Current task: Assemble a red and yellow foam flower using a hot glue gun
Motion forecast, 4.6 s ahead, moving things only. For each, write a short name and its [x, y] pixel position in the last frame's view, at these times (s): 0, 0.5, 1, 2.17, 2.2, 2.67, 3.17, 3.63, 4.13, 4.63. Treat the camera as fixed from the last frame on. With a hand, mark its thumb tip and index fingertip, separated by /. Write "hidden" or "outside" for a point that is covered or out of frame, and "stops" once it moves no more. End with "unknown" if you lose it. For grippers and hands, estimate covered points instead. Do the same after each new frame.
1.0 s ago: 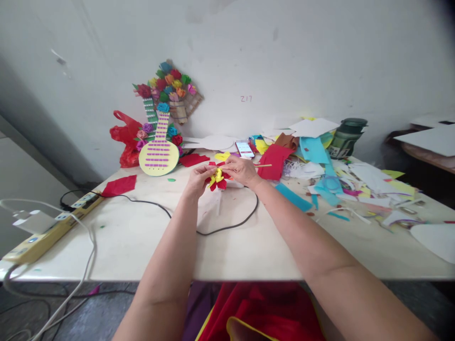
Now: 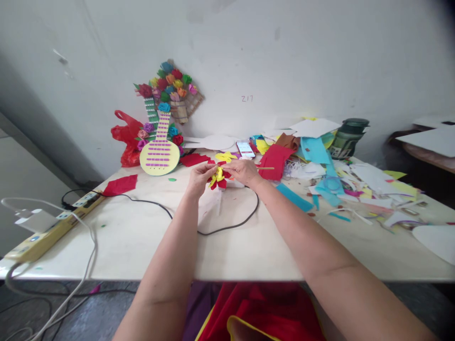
red and yellow foam flower: [218, 177] [218, 177] [218, 177] [207, 173] [207, 173] [205, 173] [208, 173] stops
white hot glue gun: [232, 185] [232, 185] [232, 185] [226, 182] [226, 182] [239, 170] [233, 154] [229, 157] stops
left hand: [218, 168]/[217, 167] [219, 168]/[218, 169] [216, 167]/[215, 169] [203, 162]/[202, 168] [203, 162]/[202, 168] [200, 162]/[201, 167] [204, 163]/[205, 168] stops
right hand: [224, 169]/[220, 167] [224, 169]/[220, 167] [226, 169]/[218, 167] [233, 186]/[230, 178] [234, 187]/[229, 178] [240, 179]/[241, 176] [233, 169]/[237, 168] [227, 168]/[230, 167] stops

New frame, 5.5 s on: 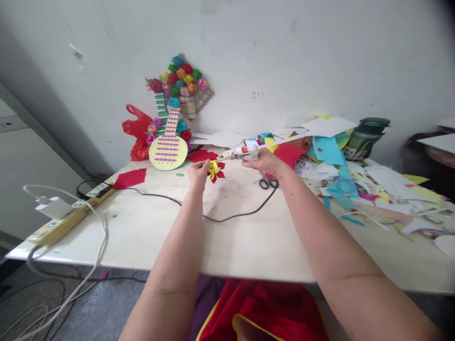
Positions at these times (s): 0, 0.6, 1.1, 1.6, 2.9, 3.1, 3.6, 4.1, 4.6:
red and yellow foam flower: [215, 170] [211, 167] [222, 174] [222, 174] [216, 175] [215, 177] stops
white hot glue gun: [242, 152] [233, 183] stops
thin wooden stick: hidden [260, 171] [252, 169] [254, 172] [252, 169] stops
left hand: [212, 159]/[211, 163] [206, 159]/[205, 160] [222, 166]/[221, 168] [218, 165]/[220, 165] [215, 169]/[219, 165] [213, 170]/[220, 165] [212, 171]/[219, 168] [215, 173]/[219, 170] [217, 173]/[219, 170]
right hand: [243, 164]/[243, 163] [242, 186]/[236, 179] [232, 168]/[227, 163] [231, 168]/[224, 165] [229, 169]/[220, 166] [228, 169]/[219, 168] [230, 172]/[220, 174] stops

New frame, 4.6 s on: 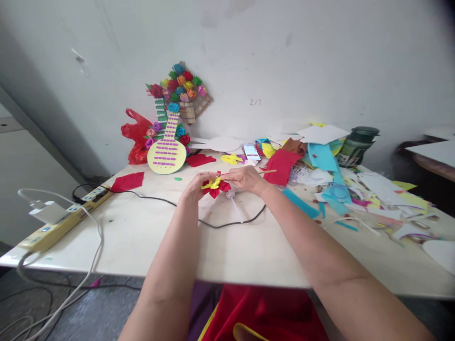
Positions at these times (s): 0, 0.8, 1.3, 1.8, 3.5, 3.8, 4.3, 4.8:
red and yellow foam flower: [216, 185] [218, 182] [219, 179] [219, 180] [230, 173] [230, 174] [229, 175] [229, 182]
left hand: [215, 178]/[218, 175] [219, 174]/[218, 173] [218, 176]/[220, 171] [219, 176]/[221, 171] [224, 170]/[223, 171] [227, 175]/[224, 175] [225, 177]/[222, 178] [224, 169]/[224, 173]

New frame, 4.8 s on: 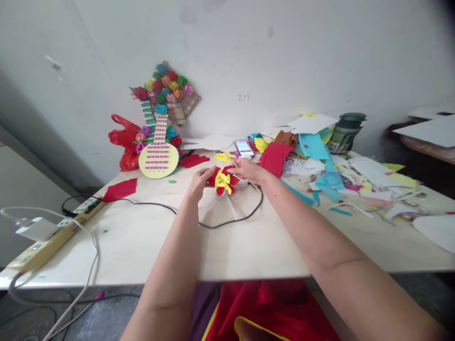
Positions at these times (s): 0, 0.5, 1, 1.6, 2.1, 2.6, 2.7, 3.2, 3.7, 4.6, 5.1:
red and yellow foam flower: [223, 180] [217, 170] [219, 180] [220, 177] [223, 181] [228, 185] [228, 185] [224, 183] [223, 183] [217, 183] [217, 184]
thin wooden stick: [246, 177] [247, 179] [247, 177] [246, 175] [242, 171] [239, 170] [239, 170] [239, 170] [239, 171] [242, 175] [243, 178]
left hand: [216, 167]/[217, 171] [210, 165]/[209, 166] [216, 171]/[219, 169] [217, 170]/[217, 163] [222, 173]/[222, 169] [228, 177]/[224, 174] [228, 177]/[224, 173] [222, 174]/[220, 175] [223, 175]/[220, 176] [219, 173]/[215, 174] [219, 172]/[217, 173]
right hand: [226, 172]/[233, 171] [227, 163]/[233, 165] [225, 173]/[229, 172] [227, 164]/[230, 167] [230, 170]/[229, 169] [229, 173]/[226, 171] [229, 174]/[225, 171] [228, 175]/[224, 168] [227, 176]/[223, 172] [225, 165]/[223, 171] [224, 171]/[217, 167]

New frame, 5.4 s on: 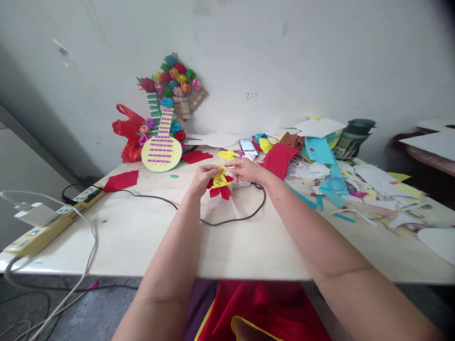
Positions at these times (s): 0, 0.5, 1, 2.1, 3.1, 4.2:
thin wooden stick: [246, 177] [245, 171] [250, 173] [255, 174] stops
right hand: [229, 172]/[219, 167] [227, 172]/[218, 168] [228, 172]/[218, 166] [225, 168]/[224, 171] [225, 169]/[224, 172] [226, 171]/[226, 175]

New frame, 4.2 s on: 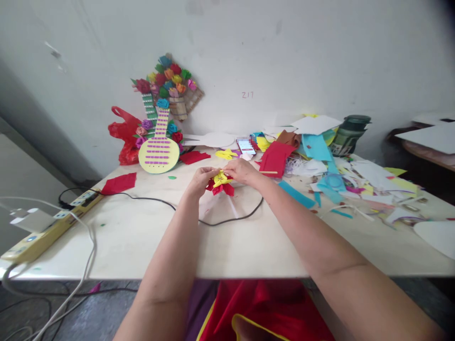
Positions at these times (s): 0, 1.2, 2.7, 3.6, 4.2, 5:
left hand: [223, 170]/[220, 175] [222, 171]/[217, 176] [220, 174]/[218, 171] [218, 173]/[220, 165] [216, 174]/[216, 168] [217, 169]/[216, 170]
right hand: [224, 171]/[223, 175] [226, 171]/[221, 172] [225, 172]/[219, 170] stops

